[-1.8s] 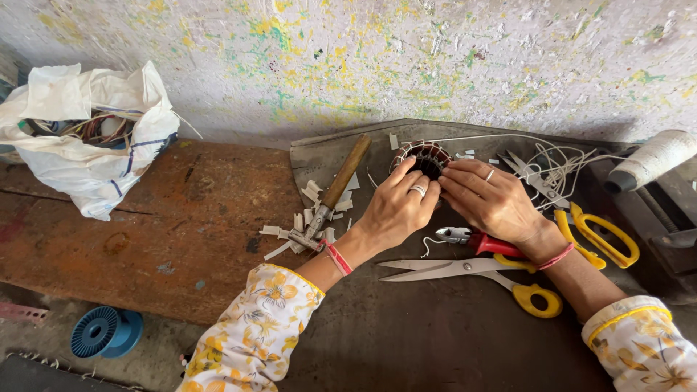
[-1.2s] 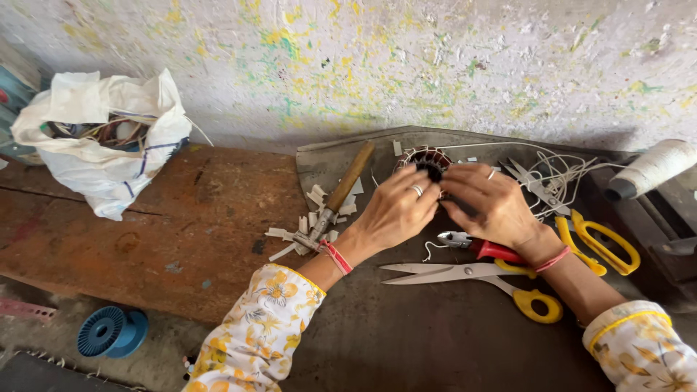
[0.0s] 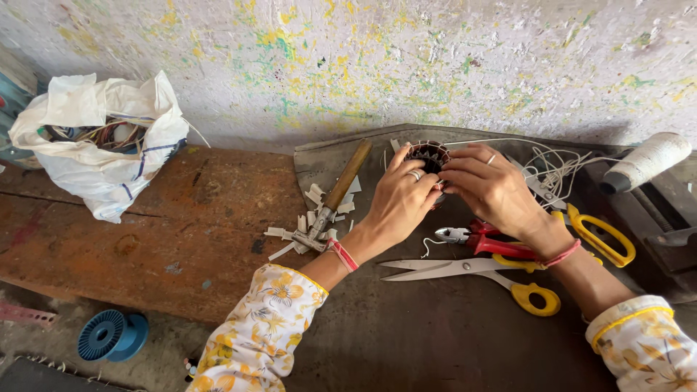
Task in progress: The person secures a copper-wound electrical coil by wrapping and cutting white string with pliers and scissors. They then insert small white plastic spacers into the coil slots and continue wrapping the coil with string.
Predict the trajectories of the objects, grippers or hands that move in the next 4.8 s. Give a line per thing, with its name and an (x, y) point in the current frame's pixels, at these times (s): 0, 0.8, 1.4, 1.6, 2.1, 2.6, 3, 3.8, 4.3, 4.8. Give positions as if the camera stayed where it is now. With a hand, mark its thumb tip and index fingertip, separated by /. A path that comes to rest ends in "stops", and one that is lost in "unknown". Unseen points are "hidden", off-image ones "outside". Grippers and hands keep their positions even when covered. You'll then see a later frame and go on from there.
left hand: (439, 193)/(435, 182) (432, 197)/(433, 190) (432, 208)/(397, 130) (418, 204)/(397, 129) (431, 199)/(429, 165) (434, 195)/(428, 194) (435, 191)/(430, 188) (425, 211)/(439, 187) (440, 211)/(438, 191) (433, 204)/(437, 194)
right hand: (450, 192)/(443, 173) (458, 197)/(441, 184) (468, 182)/(456, 137) (468, 184)/(454, 143) (450, 192)/(443, 166) (452, 193)/(438, 180) (447, 194)/(437, 175) (472, 177)/(460, 132) (455, 202)/(453, 182) (459, 202)/(448, 189)

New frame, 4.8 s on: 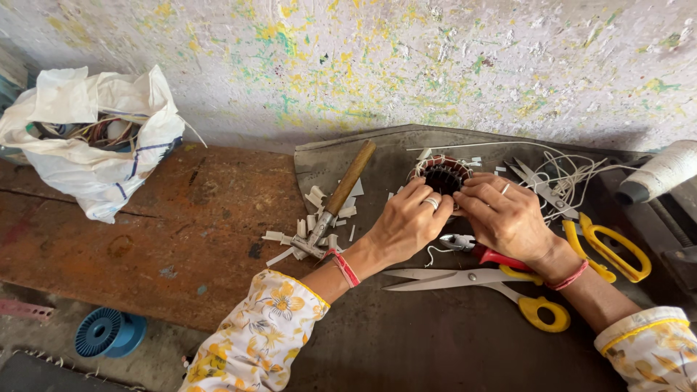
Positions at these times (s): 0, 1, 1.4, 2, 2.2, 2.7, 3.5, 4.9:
white string: (564, 183) (564, 183) (564, 183) (550, 187) (544, 188) (516, 168) (457, 95) (423, 123)
left hand: (440, 211)/(445, 200) (458, 209)/(453, 200) (460, 208)/(453, 199) (445, 200)/(439, 161) (443, 197)/(438, 160) (505, 162)/(499, 97) (320, 73)/(325, 85) (283, 100)/(278, 93)
right hand: (467, 209)/(457, 195) (476, 205)/(461, 189) (471, 206)/(460, 187) (559, 164)/(558, 155) (547, 173)/(546, 167) (501, 145)/(493, 140) (592, 110)/(600, 108) (549, 126)/(547, 126)

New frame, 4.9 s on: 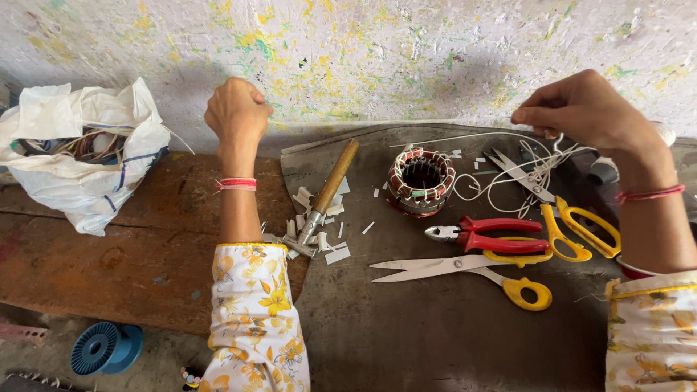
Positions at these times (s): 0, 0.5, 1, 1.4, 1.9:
white string: (403, 122) (466, 129) (401, 143) (443, 138) (392, 111)
left hand: (269, 108)/(262, 101) (462, 136)/(462, 147) (324, 106)/(315, 107) (454, 162)/(461, 151) (323, 102)/(320, 104)
right hand: (521, 119)/(520, 119) (478, 132)/(472, 132) (492, 129)/(488, 127) (454, 149)/(445, 146) (479, 122)/(477, 122)

